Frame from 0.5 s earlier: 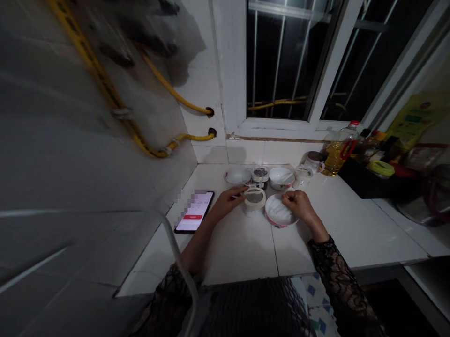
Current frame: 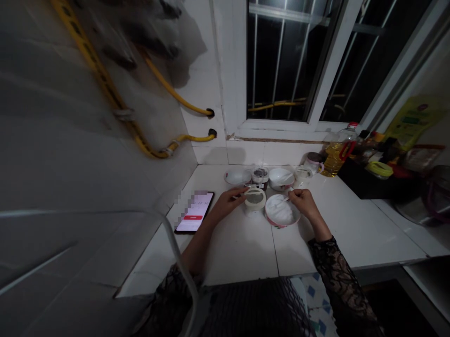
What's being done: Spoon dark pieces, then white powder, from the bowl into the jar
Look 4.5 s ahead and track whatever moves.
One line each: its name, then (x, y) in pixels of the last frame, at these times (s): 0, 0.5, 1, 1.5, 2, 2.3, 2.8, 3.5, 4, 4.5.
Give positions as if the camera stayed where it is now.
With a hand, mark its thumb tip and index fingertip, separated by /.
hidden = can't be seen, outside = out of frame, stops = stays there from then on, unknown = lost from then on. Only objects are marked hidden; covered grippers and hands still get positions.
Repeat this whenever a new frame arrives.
small white plastic spoon: (283, 201) (285, 198) (272, 188) (276, 192) (284, 199) (282, 201) (284, 200) (285, 198) (264, 197) (288, 196)
right hand: (287, 193)/(295, 202) (290, 190)/(296, 200) (285, 181)/(287, 195) (285, 187)/(287, 197) (287, 197)/(294, 204) (284, 197)/(293, 205) (287, 194)/(296, 203) (291, 188)/(298, 199) (268, 193)/(272, 203) (294, 187)/(300, 198)

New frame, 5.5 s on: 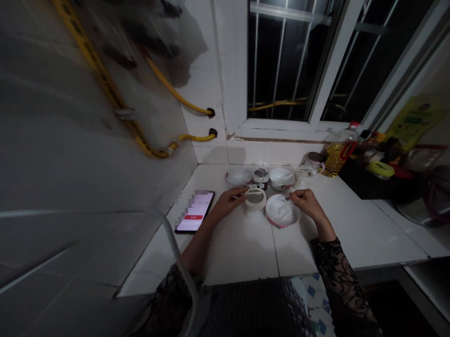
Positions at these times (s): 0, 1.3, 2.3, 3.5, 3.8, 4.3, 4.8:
small white plastic spoon: (286, 199) (268, 191) (290, 200) (285, 202) (285, 201) (288, 198) (261, 199)
right hand: (289, 194)/(300, 202) (275, 186)/(279, 199) (292, 197)/(305, 203) (286, 197)/(300, 205) (287, 196)/(296, 206) (291, 187)/(298, 200) (265, 197)/(269, 204)

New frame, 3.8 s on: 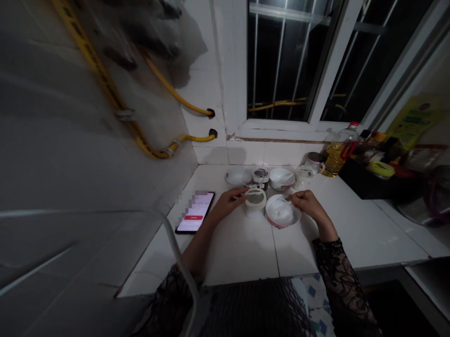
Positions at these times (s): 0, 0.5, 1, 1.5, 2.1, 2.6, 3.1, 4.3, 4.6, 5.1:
small white plastic spoon: (285, 201) (287, 198) (261, 199) (289, 199) (284, 201) (281, 202) (285, 201) (265, 194) (287, 197) (281, 201)
right hand: (287, 196)/(296, 206) (291, 187)/(298, 200) (265, 197)/(269, 204) (292, 193)/(301, 202) (285, 195)/(297, 204) (282, 197)/(293, 206) (288, 192)/(295, 203) (273, 191)/(275, 199) (292, 187)/(295, 199) (283, 199)/(296, 206)

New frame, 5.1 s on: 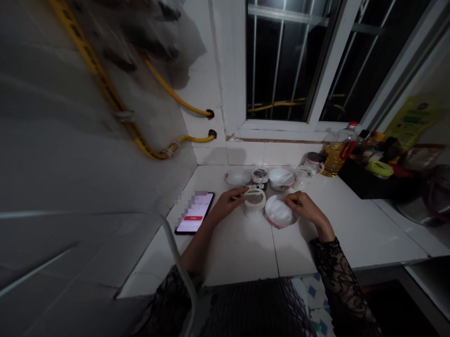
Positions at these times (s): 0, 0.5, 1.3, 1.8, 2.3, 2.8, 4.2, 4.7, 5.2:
small white plastic spoon: (281, 201) (282, 204) (283, 202) (283, 203) (285, 201) (272, 192) (287, 198) stops
right hand: (283, 199)/(296, 206) (283, 201)/(295, 206) (284, 195)/(292, 204) (282, 200)/(296, 206) (288, 193)/(299, 203) (283, 184)/(289, 198) (292, 191)/(293, 201) (292, 188)/(298, 200) (292, 187)/(296, 200)

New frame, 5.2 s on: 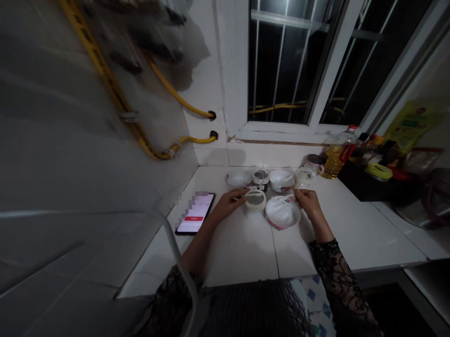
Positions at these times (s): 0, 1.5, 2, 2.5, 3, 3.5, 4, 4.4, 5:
small white plastic spoon: (287, 198) (283, 199) (281, 204) (285, 202) (285, 202) (282, 204) (288, 201) (270, 194) (295, 197)
right hand: (292, 188)/(296, 201) (284, 197)/(291, 206) (281, 202)/(295, 207) (287, 197)/(300, 206) (287, 200)/(301, 206) (283, 202)/(297, 210) (291, 190)/(298, 203) (278, 188)/(283, 201) (301, 187)/(306, 198)

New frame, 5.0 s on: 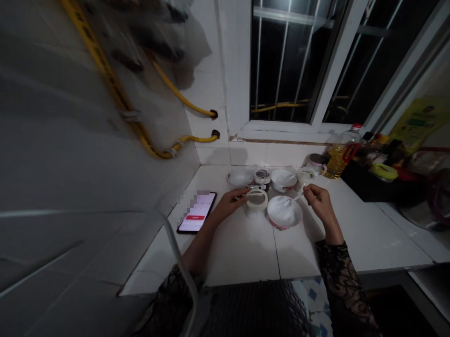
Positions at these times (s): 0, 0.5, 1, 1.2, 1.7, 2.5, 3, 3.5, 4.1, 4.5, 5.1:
small white plastic spoon: (297, 198) (287, 204) (290, 202) (283, 205) (284, 203) (289, 197) (265, 200) (298, 200) (297, 200) stops
right hand: (303, 187)/(308, 199) (288, 202)/(295, 208) (292, 197)/(299, 205) (286, 201)/(295, 209) (284, 200)/(297, 207) (292, 188)/(298, 201) (272, 197)/(274, 205) (306, 191)/(312, 201) (303, 193)/(309, 202) stops

